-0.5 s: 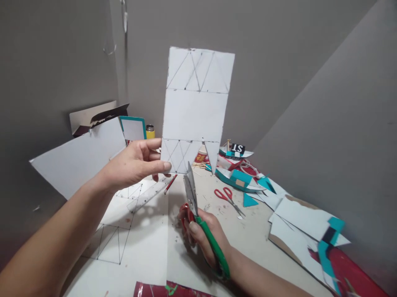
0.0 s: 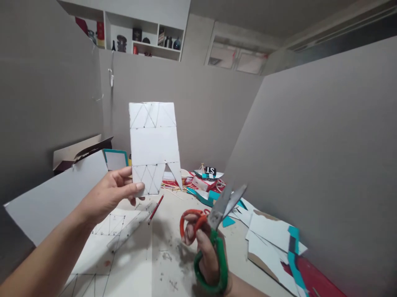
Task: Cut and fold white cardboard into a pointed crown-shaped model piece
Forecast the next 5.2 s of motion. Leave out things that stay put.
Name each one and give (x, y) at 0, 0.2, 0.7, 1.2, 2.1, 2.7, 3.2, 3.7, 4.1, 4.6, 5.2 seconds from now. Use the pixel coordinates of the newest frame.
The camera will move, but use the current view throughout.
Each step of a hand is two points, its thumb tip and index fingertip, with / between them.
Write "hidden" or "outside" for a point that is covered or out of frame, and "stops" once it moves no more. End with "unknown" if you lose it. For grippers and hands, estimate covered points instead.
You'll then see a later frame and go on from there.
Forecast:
white cardboard piece with drawn triangles: (154, 147) (172, 163) (187, 183) (188, 185) (183, 188) (183, 188) (180, 180) (168, 169) (163, 169) (140, 153) (147, 149)
large scissors with green and orange handles: (213, 223) (226, 203) (223, 204) (224, 206) (219, 206) (222, 205) (224, 207) (210, 240) (211, 246) (196, 230) (177, 235)
left hand: (146, 185)/(147, 184) (158, 201)/(161, 198) (175, 218)/(183, 212) (176, 219)/(183, 218) (180, 220)/(182, 216) (184, 234)/(189, 212) (182, 222)/(182, 207) (175, 210)/(172, 200) (176, 209)/(175, 202) (159, 188)/(158, 187) (160, 193)/(158, 197)
right hand: (197, 228)/(187, 219) (205, 205)/(198, 202) (196, 208)/(194, 210) (199, 208)/(195, 208) (194, 210)/(191, 220) (195, 209)/(192, 217) (201, 208)/(195, 206) (183, 237)/(184, 226) (184, 240)/(186, 226) (178, 236)/(177, 229) (172, 255)/(168, 249)

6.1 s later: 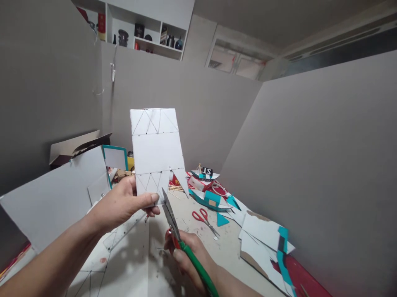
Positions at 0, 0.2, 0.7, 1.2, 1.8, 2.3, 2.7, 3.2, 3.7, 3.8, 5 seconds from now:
white cardboard piece with drawn triangles: (158, 152) (159, 153) (158, 152) (158, 153) (159, 153) (158, 153) (161, 156) (162, 157) (162, 157) (163, 158) (168, 166)
left hand: (163, 196)/(162, 196) (162, 196)/(161, 196) (163, 195)/(161, 195) (163, 196)/(161, 195) (162, 197)/(160, 197) (161, 198)/(158, 199) (163, 199)/(161, 202) (165, 202)/(163, 205) (158, 184)/(160, 183) (158, 185)/(161, 184) (161, 192)/(167, 194)
right hand: (172, 251)/(169, 254) (172, 251)/(170, 255) (173, 253)/(168, 250) (172, 253)/(171, 254) (173, 252)/(174, 259) (173, 249)/(181, 260) (172, 248)/(177, 256) (171, 245)/(180, 258) (172, 247)/(183, 259) (172, 248)/(182, 258) (172, 244)/(181, 256)

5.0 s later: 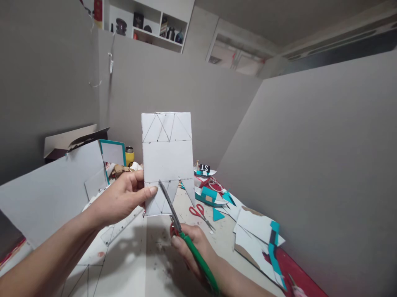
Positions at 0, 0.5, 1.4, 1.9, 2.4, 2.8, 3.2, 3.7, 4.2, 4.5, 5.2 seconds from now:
white cardboard piece with drawn triangles: (168, 161) (168, 161) (168, 150) (131, 127) (138, 133) (141, 135) (141, 137) stops
left hand: (161, 187)/(166, 189) (161, 188)/(164, 190) (157, 191)/(151, 201) (147, 171)/(146, 176) (157, 179)/(155, 183) (157, 178)/(155, 183) (158, 178)/(157, 182) (159, 180)/(158, 182) (160, 181)/(160, 184) stops
right hand: (170, 239)/(179, 249) (171, 238)/(183, 250) (175, 237)/(171, 235) (171, 242)/(166, 234) (170, 244)/(168, 240) (170, 244)/(169, 243) (169, 243)/(172, 245) (169, 246)/(170, 243) (169, 244)/(169, 239) (169, 246)/(169, 239) (170, 240)/(178, 246)

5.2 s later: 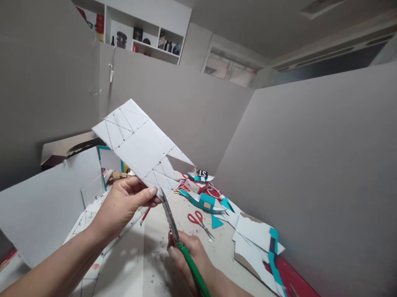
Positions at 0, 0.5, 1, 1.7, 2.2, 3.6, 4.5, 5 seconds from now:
white cardboard piece with drawn triangles: (141, 147) (140, 145) (148, 152) (148, 157) (150, 158) (157, 163) (145, 159) (164, 177)
large scissors with green and orange handles: (176, 236) (175, 235) (176, 233) (176, 238) (177, 237) (179, 240) (168, 232) (196, 253)
small triangular cardboard offcut: hidden hidden hidden hidden hidden hidden (170, 196) (187, 192)
left hand: (159, 188)/(159, 191) (159, 188)/(159, 192) (165, 195)/(166, 194) (159, 185)/(158, 188) (162, 188)/(162, 192) (162, 196)/(165, 196) (155, 184)/(155, 188) (171, 202)/(173, 207)
right hand: (168, 249)/(176, 256) (167, 248)/(178, 259) (169, 246)/(177, 254) (167, 252)/(174, 258) (170, 249)/(179, 259) (168, 250)/(181, 256) (180, 235)/(175, 222) (184, 216)/(178, 220)

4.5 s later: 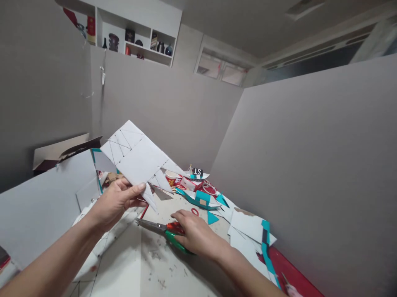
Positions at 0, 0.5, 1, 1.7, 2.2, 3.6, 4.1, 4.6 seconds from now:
white cardboard piece with drawn triangles: (138, 160) (157, 177) (141, 157) (167, 204) (161, 214) (162, 222) (162, 221) (173, 196)
large scissors with green and orange handles: (164, 230) (189, 248) stops
small triangular cardboard offcut: (163, 195) (181, 190) (193, 186) (184, 195) (179, 200) stops
left hand: (148, 184)/(148, 187) (165, 201)/(167, 205) (147, 179)/(148, 183) (164, 219)/(159, 228) (160, 207)/(161, 210) (163, 210)/(164, 211) (165, 211)/(166, 209) unknown
right hand: (176, 233)/(171, 221) (178, 214)/(172, 218) (194, 192)/(195, 195) (174, 217)/(175, 221) (171, 224)/(171, 229) (170, 218)/(170, 220) (171, 216)/(171, 220) (184, 197)/(182, 201)

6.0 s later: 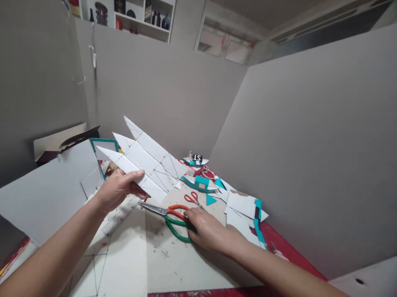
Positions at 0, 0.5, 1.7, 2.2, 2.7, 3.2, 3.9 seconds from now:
white cardboard piece with drawn triangles: (149, 165) (135, 158) (161, 143) (170, 147) (165, 147) (155, 183) (149, 199)
large scissors with green and orange handles: (167, 214) (174, 215) (219, 171) (204, 173) (205, 174) (201, 155) (199, 159)
left hand: (147, 174)/(149, 180) (135, 165)/(131, 177) (161, 181)/(161, 189) (152, 171)/(152, 176) (154, 181)/(159, 178) unknown
right hand: (192, 229)/(183, 222) (191, 228)/(187, 222) (180, 168)/(184, 174) (169, 177)/(165, 183) (169, 181)/(165, 185) (180, 167)/(186, 165) (174, 171)/(177, 174)

